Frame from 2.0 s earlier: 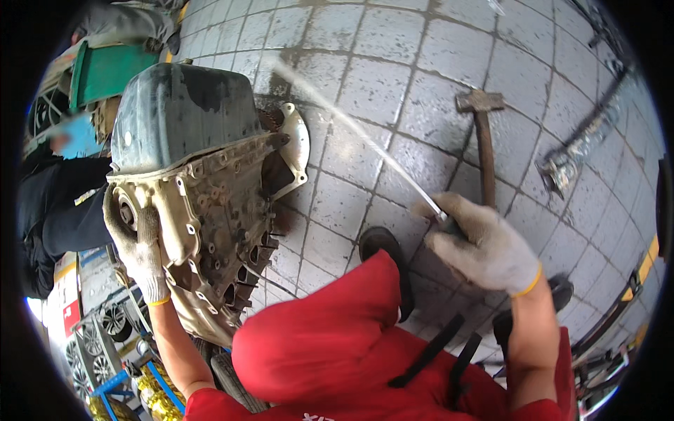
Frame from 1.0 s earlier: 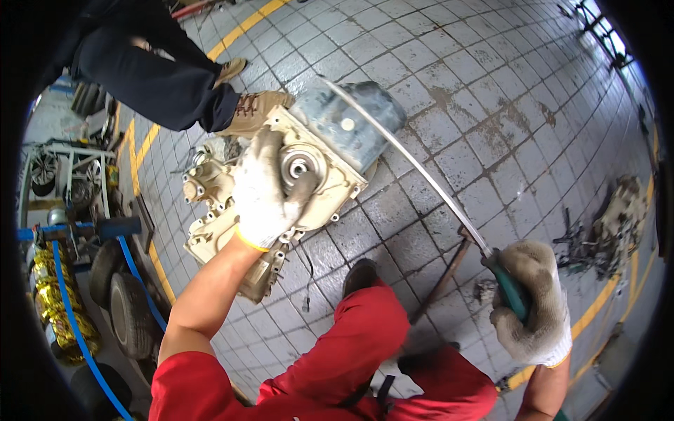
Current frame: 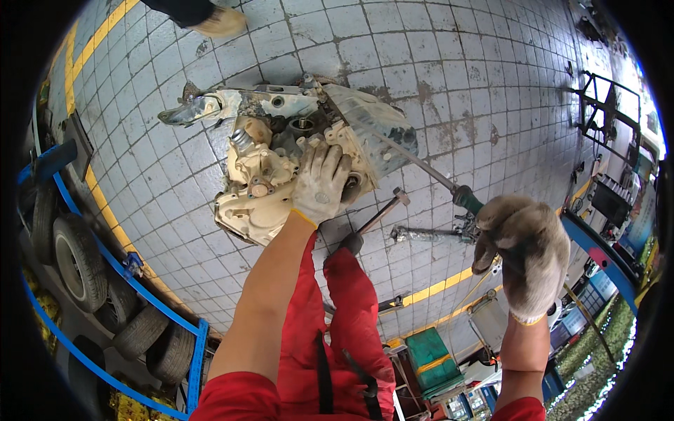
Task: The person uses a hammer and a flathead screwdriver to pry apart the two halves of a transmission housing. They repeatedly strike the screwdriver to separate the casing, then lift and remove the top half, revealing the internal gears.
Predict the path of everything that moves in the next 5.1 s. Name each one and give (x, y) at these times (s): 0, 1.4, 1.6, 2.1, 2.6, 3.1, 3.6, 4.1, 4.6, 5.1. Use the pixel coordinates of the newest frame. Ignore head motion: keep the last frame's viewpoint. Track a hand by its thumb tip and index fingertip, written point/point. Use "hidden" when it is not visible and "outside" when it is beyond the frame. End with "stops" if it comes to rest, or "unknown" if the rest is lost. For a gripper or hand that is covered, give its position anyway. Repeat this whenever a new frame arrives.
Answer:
long green-handled flathead screwdriver: (442, 180) outside (297, 13) (231, 29) (211, 36) (274, 46) (370, 28) (414, 77) (382, 33) (314, 102)
wooden-handled sledge hammer: (383, 212) (383, 212) (383, 212) (375, 212) (379, 211) (380, 219) (378, 238) (260, 372) (210, 299) (151, 269)
left hand: (354, 186)/(347, 154) (343, 11)/outside (326, 9)/outside outside outside outside (394, 48)/(392, 34) (413, 94)/(408, 68) (392, 60)/(380, 35) (329, 153)/(365, 113)

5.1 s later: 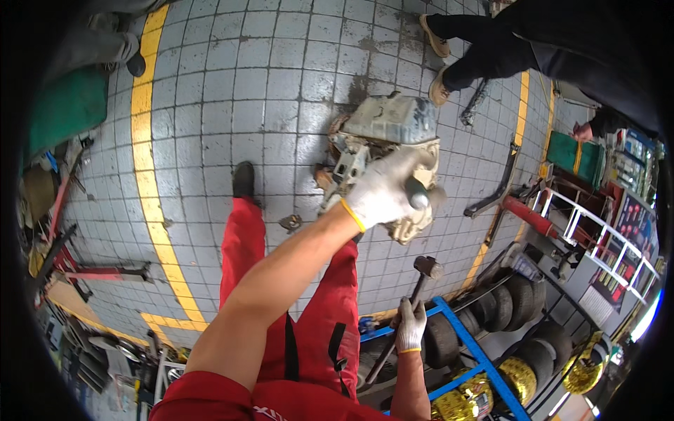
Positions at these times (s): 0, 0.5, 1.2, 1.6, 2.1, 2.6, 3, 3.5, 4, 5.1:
long green-handled flathead screwdriver: (413, 187) (398, 208) (397, 165) (378, 168) (355, 161) (351, 152) (348, 147) (343, 149) (340, 167) (337, 152)
wooden-handled sledge hammer: (417, 292) (388, 317) (343, 296) (327, 297) (277, 284) (241, 239) (239, 137) (213, 121) (233, 170) (227, 204)
left hand: (439, 196)/(427, 168) (425, 224)/(408, 207) (396, 213)/(394, 193) (356, 213)/(367, 197) (315, 191)/(330, 191) (303, 181)/(323, 170) (306, 170)/(320, 161) (305, 173)/(315, 159) (313, 196)/(318, 181) (281, 155)/(299, 166)
right hand: (405, 296)/(406, 304) (368, 314)/(369, 319) (315, 263)/(312, 273) (309, 262)/(311, 269) (272, 276)/(302, 270) (230, 220)/(259, 236) (221, 135)/(226, 156) (171, 148)/(197, 156) (176, 184)/(206, 190) (197, 209)/(218, 211)

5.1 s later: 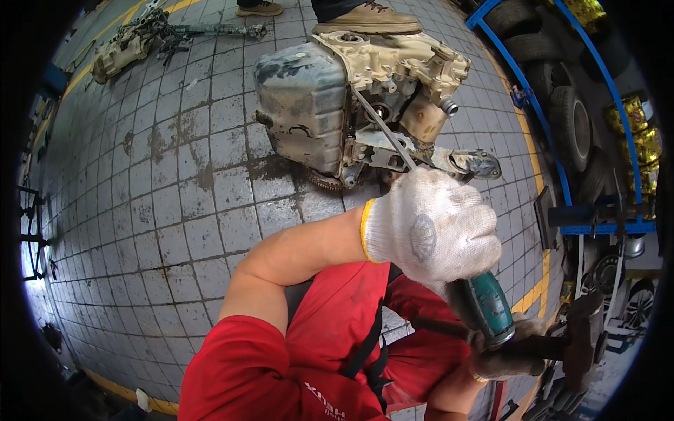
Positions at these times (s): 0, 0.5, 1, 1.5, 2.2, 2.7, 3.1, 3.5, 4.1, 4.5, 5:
long green-handled flathead screwdriver: (421, 184) (417, 191) (417, 191) (422, 174) (411, 180) (418, 187) (413, 184) (416, 186) (407, 186) (412, 188) (419, 182)
wooden-handled sledge hammer: (537, 345) (516, 363) (517, 368) (490, 397) (481, 418) (461, 420) outside outside (479, 400) (489, 377) outside
left hand: (450, 281)/(474, 251) (450, 274)/(460, 261) (451, 273)/(457, 259) (474, 261)/(470, 242) (454, 261)/(447, 248) (447, 262)/(450, 250) (447, 257)/(454, 249) (450, 252)/(461, 243) (450, 254)/(451, 244) (455, 249)/(454, 242) (468, 239)/(461, 236)
right hand: (525, 368)/(512, 333) (504, 400)/(487, 346) (499, 396)/(495, 339) (472, 414)/(470, 365) outside/(460, 392) outside/(445, 389) outside/(447, 404) outside/(449, 410) (470, 408)/(455, 382) (482, 380)/(461, 368) outside/(468, 401)

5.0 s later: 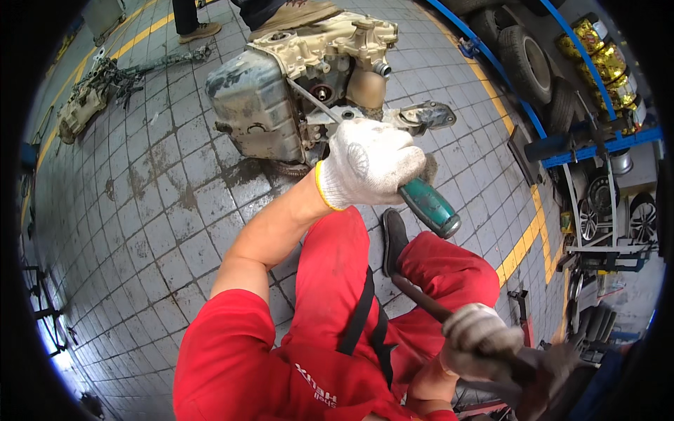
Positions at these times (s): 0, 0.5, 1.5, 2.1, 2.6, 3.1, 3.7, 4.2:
long green-handled flathead screwdriver: (358, 137) (367, 129) (375, 122) (367, 129) (355, 125) (365, 116) (362, 99) (362, 110)
wooden-handled sledge hammer: (505, 361) (476, 271) (498, 268) (539, 292) (521, 272) (532, 327) (529, 248) (564, 311)
left hand: (420, 175)/(410, 172) (425, 160)/(420, 155) (432, 156)/(432, 149) (432, 154)/(426, 148) (423, 157)/(423, 146) (437, 148)/(431, 136) (432, 126)/(435, 115) (434, 146)/(436, 134)
right hand: (494, 358)/(473, 333) (462, 270)/(457, 285) (487, 263)/(476, 282) (514, 264)/(511, 277) (529, 294)/(494, 253) (532, 323)/(509, 291) (547, 250)/(507, 245) (581, 330)/(540, 290)

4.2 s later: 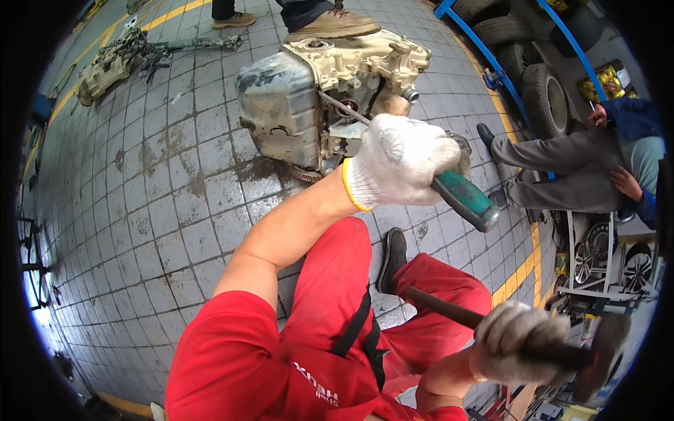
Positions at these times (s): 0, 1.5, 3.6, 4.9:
long green-handled flathead screwdriver: (390, 137) (395, 144) (395, 131) (421, 125)
wooden-handled sledge hammer: (542, 347) (572, 287) (411, 282) (411, 282)
left hand: (450, 182)/(454, 172) (448, 187)/(452, 177) (271, 58)/(246, 65) (289, 62)/(267, 64)
right hand: (556, 366)/(524, 326) (586, 284)/(556, 277) (451, 218)/(460, 193) (480, 158)/(496, 144)

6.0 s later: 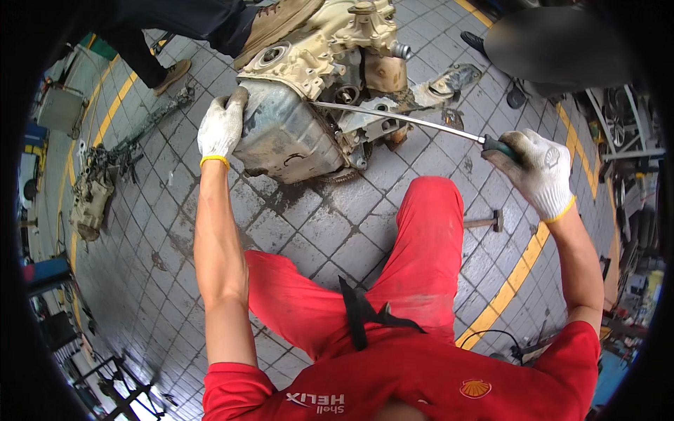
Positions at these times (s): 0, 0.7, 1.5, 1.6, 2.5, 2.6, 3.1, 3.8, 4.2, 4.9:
long green-handled flathead screwdriver: (437, 126) (438, 128) (435, 185) (430, 184) (431, 157) (432, 146) (422, 175) (438, 205) (432, 219) (410, 213)
left hand: (242, 90)/(226, 102) (243, 90)/(227, 100) (236, 85)/(221, 96) (237, 85)/(223, 95) (250, 88)/(238, 99) (237, 89)/(225, 99) (239, 86)/(224, 96) (231, 81)/(214, 90) (217, 78)/(212, 87) (217, 77)/(215, 85)
right hand: (490, 159)/(504, 144) (491, 158)/(500, 141) (471, 222)/(474, 198) (466, 229)/(469, 206) (483, 198)/(489, 181) (485, 181)/(490, 163) (461, 217)/(469, 199) (464, 240)/(478, 230) (450, 235)/(461, 229) (431, 241)/(441, 237)

